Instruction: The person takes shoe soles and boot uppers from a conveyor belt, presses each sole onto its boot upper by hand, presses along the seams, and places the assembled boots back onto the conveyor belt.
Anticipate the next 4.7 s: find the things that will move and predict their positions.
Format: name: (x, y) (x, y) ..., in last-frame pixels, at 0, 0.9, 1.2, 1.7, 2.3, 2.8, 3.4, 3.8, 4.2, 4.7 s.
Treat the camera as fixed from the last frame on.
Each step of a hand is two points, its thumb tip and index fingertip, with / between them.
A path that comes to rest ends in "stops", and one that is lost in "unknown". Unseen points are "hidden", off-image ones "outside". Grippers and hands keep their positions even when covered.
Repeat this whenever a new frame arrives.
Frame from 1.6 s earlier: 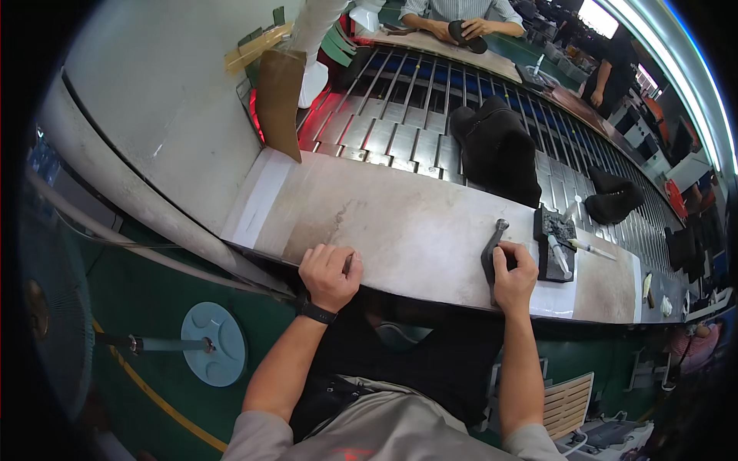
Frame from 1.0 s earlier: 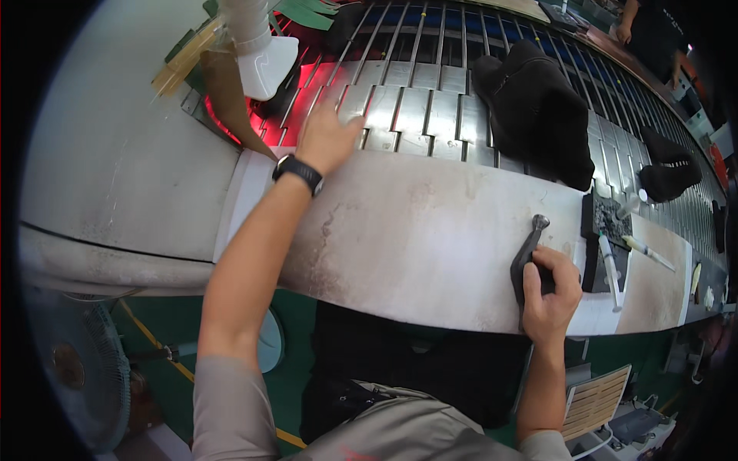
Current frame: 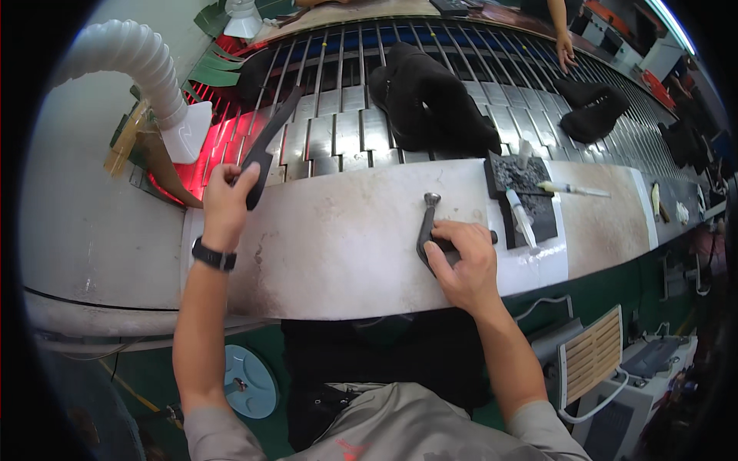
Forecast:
black rubber shoe sole: (266, 148) (322, 235) (259, 232) (335, 303) (323, 248) (323, 248) (323, 248) (323, 248) (323, 248) (333, 259)
black suede zippered boot upper: (254, 75) (254, 75) (254, 75) (254, 75) (254, 75) (262, 70) (269, 54) (146, 103) (429, 390) (449, 367)
left hand: (255, 166)/(244, 170) (298, 146)/(295, 132) (210, 248)/(211, 181) (280, 337)/(311, 308) (280, 138)/(276, 148) (256, 76)/(237, 81) (264, 74)/(240, 57) (110, 116)/(120, 101) (381, 416)/(347, 366) (313, 175)/(312, 163)
right hand: (430, 246)/(438, 229) (345, 265)/(359, 228) (275, 269)/(315, 174) (334, 350)/(353, 325) (452, 243)/(464, 214) (463, 269)/(473, 230) (456, 260)/(463, 224) (419, 302)/(414, 284) (388, 356)/(377, 333) (445, 360)/(425, 353)

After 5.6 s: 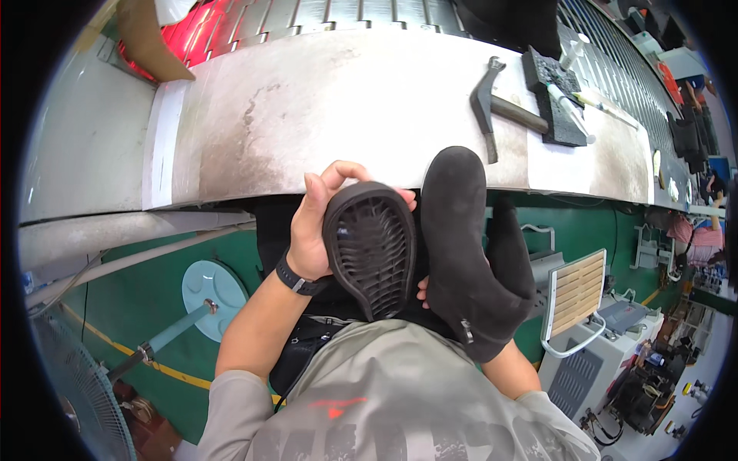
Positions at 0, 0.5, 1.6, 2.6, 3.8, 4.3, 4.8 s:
black rubber shoe sole: (371, 250) (348, 245) (365, 239) (352, 238) (353, 231) (357, 232) (359, 230)
black suede zippered boot upper: (473, 271) (467, 281) (380, 315) (425, 306) (328, 299) (330, 297) (350, 300)
left hand: (287, 168)/(367, 176) (256, 267)/(341, 150) (354, 365)/(397, 174) (265, 184)/(363, 165) (255, 204)/(389, 171) (258, 208)/(393, 181) (275, 197)/(394, 176)
right hand: (460, 248)/(440, 246) (455, 264)/(417, 291) (426, 271)/(389, 276) (441, 271)/(394, 272) (419, 255)/(380, 272) (424, 259)/(377, 282) (416, 269)/(384, 280)

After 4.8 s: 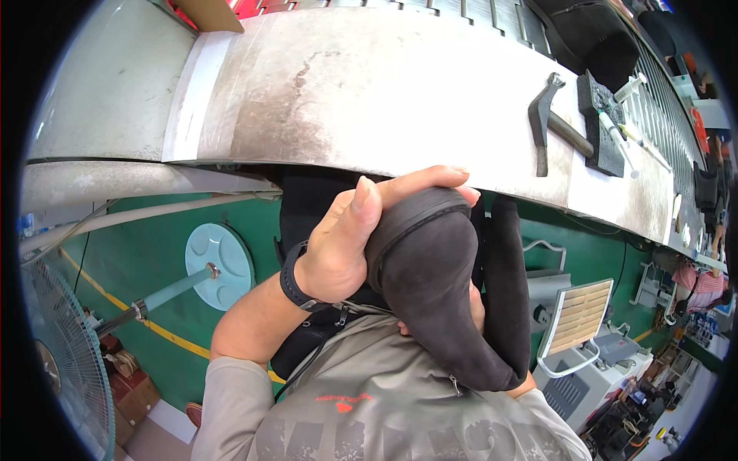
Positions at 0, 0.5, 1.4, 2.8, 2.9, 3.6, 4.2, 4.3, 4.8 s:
black rubber shoe sole: (406, 219) (397, 221) (401, 225) (410, 213) (409, 213) (445, 207) (444, 223) (445, 223) (437, 172)
black suede zippered boot upper: (450, 302) (451, 298) (455, 299) (466, 292) (466, 292) (488, 289) (494, 284) (495, 282) (498, 270)
left hand: (339, 168)/(459, 171) (422, 265)/(424, 176) (439, 258)/(418, 161) (457, 240)/(430, 160) (459, 243)/(429, 169) (498, 233)/(480, 104) (455, 240)/(447, 171) (456, 239)/(448, 174) (501, 223)/(441, 95)
right hand: (448, 267)/(412, 274) (439, 278)/(417, 278) (454, 270)/(412, 277) (423, 289)/(406, 308) (423, 290)/(406, 308) (449, 286)/(414, 310) (456, 272)/(413, 302) (456, 269)/(412, 296) (499, 241)/(444, 253)

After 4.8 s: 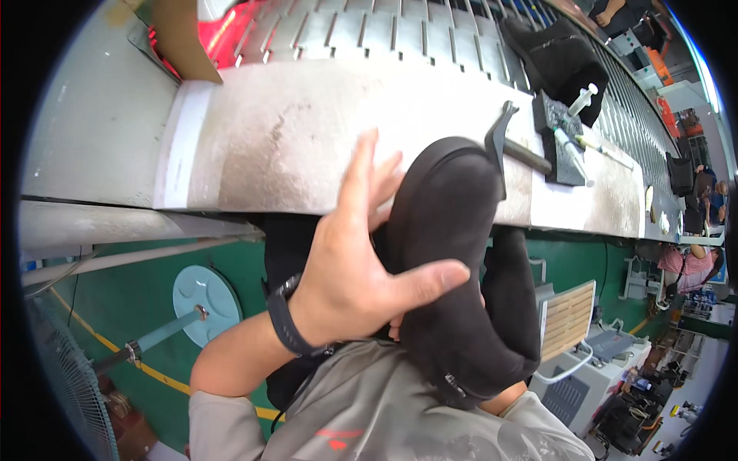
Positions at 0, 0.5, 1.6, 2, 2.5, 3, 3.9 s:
black rubber shoe sole: (398, 213) (507, 66) (462, 46) (446, 63) (441, 65) (457, 55) (529, 19)
black suede zippered boot upper: (461, 294) (446, 155) (399, 111) (384, 130) (378, 135) (395, 123) (455, 80)
left hand: (452, 255)/(393, 148) (457, 164)/(427, 10) (440, 106)/(384, 16) (418, 107)/(385, 13) (420, 99)/(384, 22) (421, 112)/(380, 14) (445, 159)/(398, 7)
right hand: (464, 267)/(414, 283) (459, 169)/(418, 140) (445, 33)/outside (428, 43)/(435, 16) (421, 46)/(446, 47) (457, 0)/outside outside

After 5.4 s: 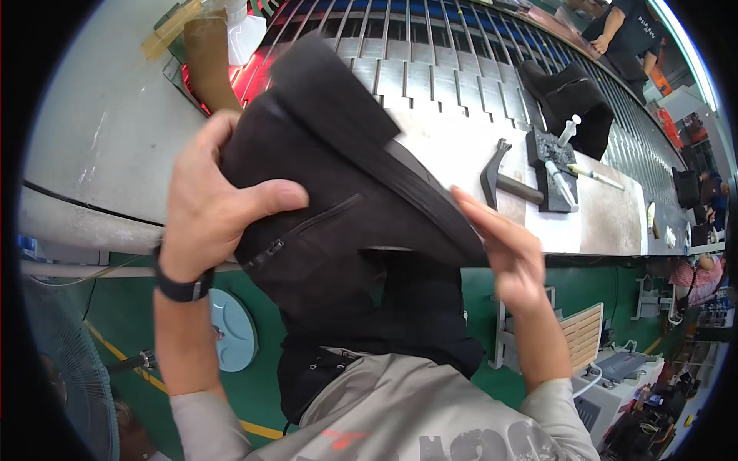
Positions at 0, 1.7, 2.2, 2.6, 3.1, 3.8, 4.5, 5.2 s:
black rubber shoe sole: (375, 156) (474, 137) (515, 170) (520, 242) (478, 284) (466, 226) (431, 240) (434, 234)
black suede zippered boot upper: (323, 213) (415, 136) (466, 179) (472, 271) (426, 303) (376, 217) (368, 207) (372, 197)
left hand: (314, 190)/(284, 126) (409, 170)/(395, 63) (417, 250)/(422, 120) (416, 331)/(438, 217) (398, 353)/(400, 265) (390, 255)/(408, 201) (401, 284)/(393, 213) (399, 280)/(415, 231)
right hand: (497, 282)/(465, 200) (502, 69)/(462, 46) (534, 157)/(507, 101) (559, 322)/(532, 171) (552, 347)/(501, 317) (433, 318)/(450, 285) (440, 250)/(432, 197) (446, 236)/(435, 214)

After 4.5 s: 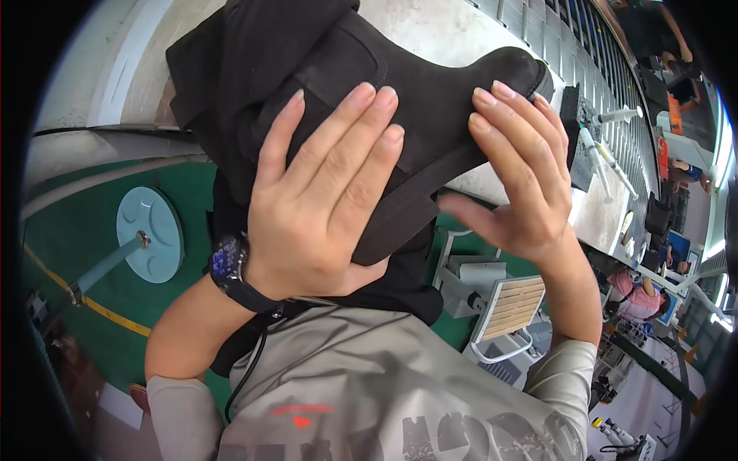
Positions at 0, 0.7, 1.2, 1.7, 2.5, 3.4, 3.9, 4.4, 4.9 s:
black rubber shoe sole: (444, 179) (450, 170) (473, 167) (480, 164) (455, 158) (457, 83) (487, 126) (480, 131) (495, 127)
black suede zippered boot upper: (352, 98) (362, 83) (362, 88) (370, 80) (359, 82) (364, 37) (410, 89) (405, 86) (417, 76)
left hand: (371, 226)/(404, 119) (370, 221)/(429, 159) (461, 214)/(463, 61) (471, 199)/(460, 70) (444, 187)/(450, 67) outside outside outside (482, 2)/(463, 5)
right hand: (446, 195)/(471, 116) (460, 175)/(468, 143) (468, 186)/(508, 138) (465, 186)/(496, 145) (501, 59)/(483, 43) (501, 24)/(450, 52) (539, 4)/(495, 3) (522, 9)/(513, 21) (401, 202)/(506, 134)

